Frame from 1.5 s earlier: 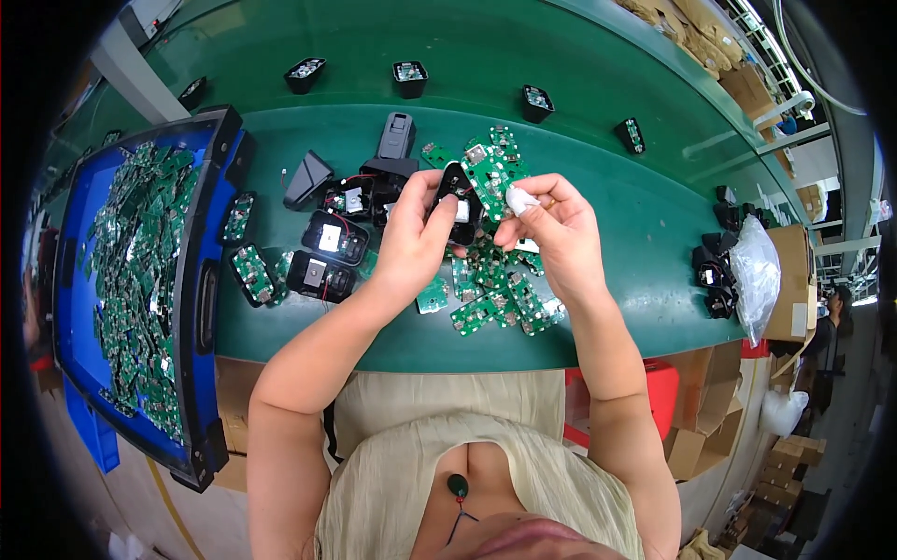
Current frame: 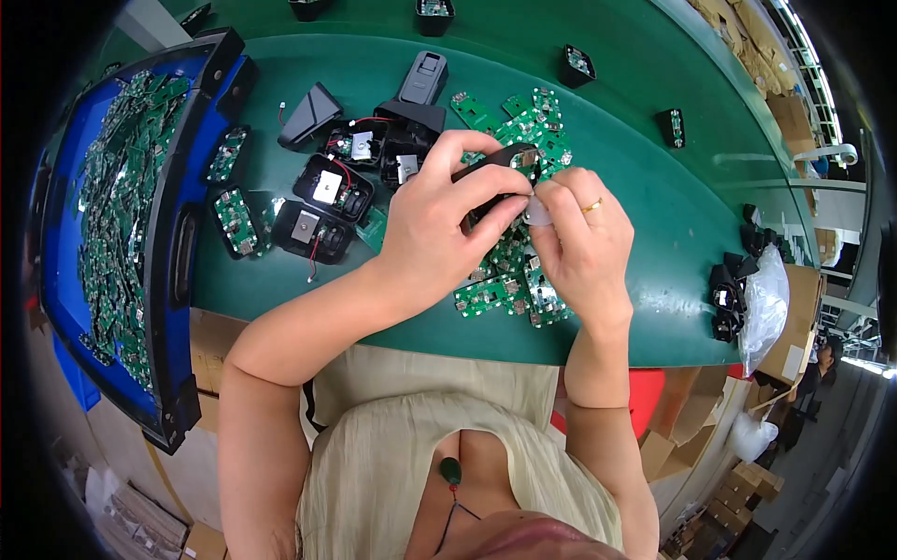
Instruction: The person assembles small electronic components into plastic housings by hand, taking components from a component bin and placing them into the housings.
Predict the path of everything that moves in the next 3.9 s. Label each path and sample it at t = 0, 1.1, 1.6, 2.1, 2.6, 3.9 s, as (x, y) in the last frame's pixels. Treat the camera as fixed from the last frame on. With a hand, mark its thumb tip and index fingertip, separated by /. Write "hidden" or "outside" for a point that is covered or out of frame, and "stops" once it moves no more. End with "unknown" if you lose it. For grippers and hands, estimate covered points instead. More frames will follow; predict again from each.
black plastic housing: (498, 179) (488, 198) (492, 202) (490, 207) (477, 200) (445, 170)
green circuit board: (524, 164) (519, 179) (523, 182) (522, 185) (518, 179) (513, 171)
left hand: (517, 202)/(522, 187) (504, 204)/(515, 142) (507, 208)/(525, 147) (507, 214)/(519, 153) (508, 201)/(516, 153) (503, 199)/(511, 139)
right hand: (534, 213)/(542, 196) (535, 222)/(544, 202) (535, 217)/(547, 199) (531, 227)/(543, 202) (532, 218)/(542, 197) (524, 178)/(531, 151)

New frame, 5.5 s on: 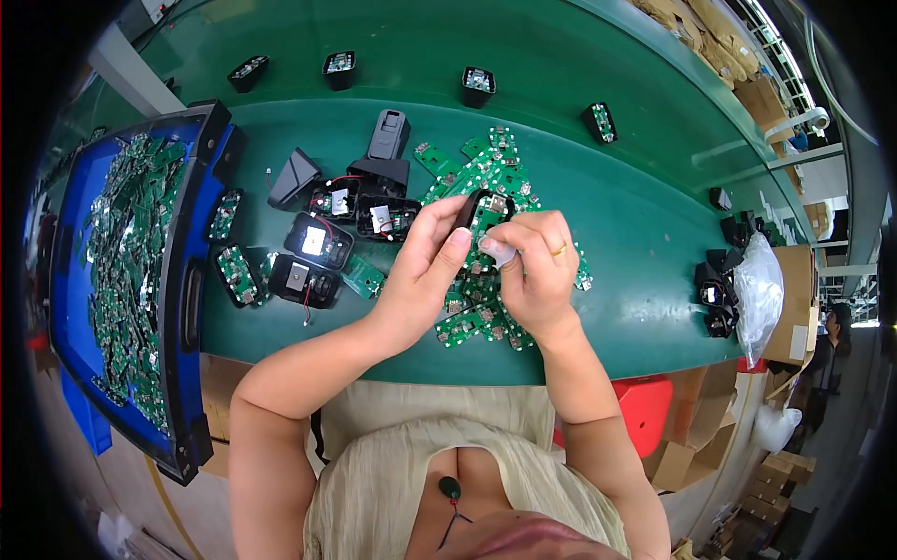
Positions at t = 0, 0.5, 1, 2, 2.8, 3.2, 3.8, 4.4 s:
black plastic housing: (476, 227) (465, 222) (426, 222) (628, 134) stops
green circuit board: (486, 227) (490, 220) (453, 220) hidden hidden hidden hidden hidden
black plastic housing: (719, 197) (719, 197) (719, 197) hidden (513, 240) (475, 260) (444, 196) (473, 246)
green circuit board: (574, 265) (574, 265) (574, 265) (574, 265) (574, 265) (572, 259) (569, 251) (511, 200)
left hand: (465, 230)/(470, 199) (469, 238)/(469, 193) (445, 233)/(443, 195) (448, 254)/(441, 201) (449, 241)/(451, 205) (469, 263)/(487, 228) (438, 195)/(451, 181) (481, 233)/(489, 194)
right hand: (494, 238)/(498, 235) (489, 239)/(495, 234) (456, 256)/(461, 187) (708, 186)/(715, 172) (477, 281)/(488, 273) (504, 267)/(511, 255) (573, 266)/(583, 243) (545, 215)/(539, 202)

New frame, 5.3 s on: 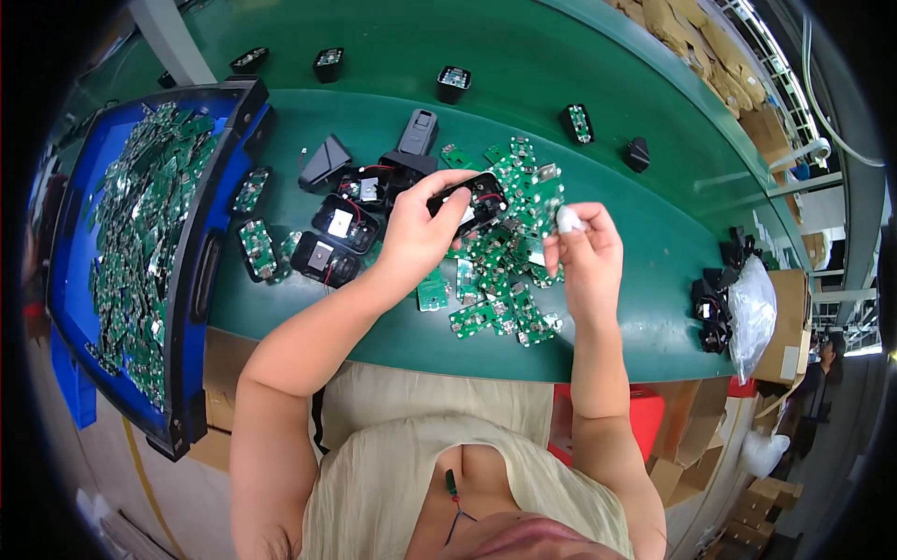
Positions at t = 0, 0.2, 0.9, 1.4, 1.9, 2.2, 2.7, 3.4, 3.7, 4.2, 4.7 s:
black plastic housing: (471, 203) (462, 203) (455, 216) (457, 219) (462, 228) (460, 238) (458, 229) (464, 227) (468, 236) (473, 241) (476, 244)
green circuit board: (548, 203) (506, 223) (494, 215) (496, 215) (497, 214) (498, 229) (498, 243) (491, 216) (496, 218) (498, 223) (499, 226)
left hand: (470, 192)/(481, 181) (465, 191)/(476, 181) (473, 199)/(485, 190) (474, 200)/(486, 191) (487, 223)/(486, 199) (482, 226)/(502, 200) (488, 224)/(488, 218) (482, 234)/(490, 194) (482, 238)/(492, 193) (481, 240)/(496, 197) (480, 242)/(498, 200)
right hand: (562, 216)/(559, 212) (531, 240)/(535, 231) (518, 236)/(526, 225) (522, 228)/(525, 222) (521, 229)/(527, 213) (512, 239)/(521, 226) (509, 239)/(515, 225) (511, 245)/(518, 231) (510, 244)/(518, 233) (509, 248)/(518, 235) (505, 253)/(516, 239)

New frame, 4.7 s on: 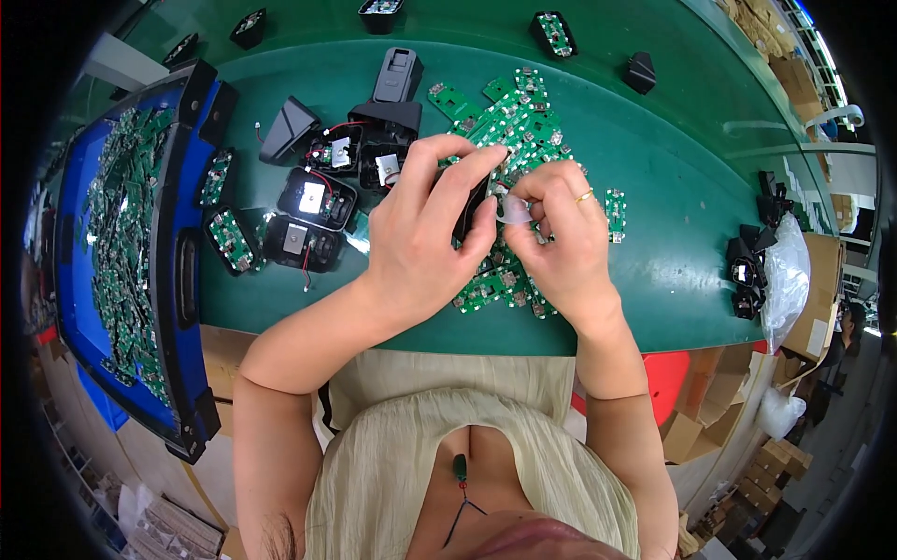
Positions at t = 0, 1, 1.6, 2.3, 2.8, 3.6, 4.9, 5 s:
black plastic housing: (474, 206) (464, 182) (474, 199) (464, 178) (504, 178) (514, 177) (689, 102) (683, 97)
green circuit board: (502, 182) (495, 163) (522, 204) (452, 214) (518, 183) (526, 177) (694, 101) (689, 95)
left hand: (481, 200)/(499, 150) (485, 191)/(485, 138) (494, 195)/(494, 156) (486, 186)/(488, 151) (488, 180)/(502, 145) (488, 184)/(488, 138) (490, 222)/(495, 164) (481, 218)/(488, 165)
right hand: (515, 209)/(526, 195) (507, 183)/(519, 164) (551, 169)/(574, 152) (500, 224)/(496, 199) (529, 183)/(538, 177) (517, 187)/(523, 177) (662, 91)/(671, 94) (664, 89)/(666, 94)

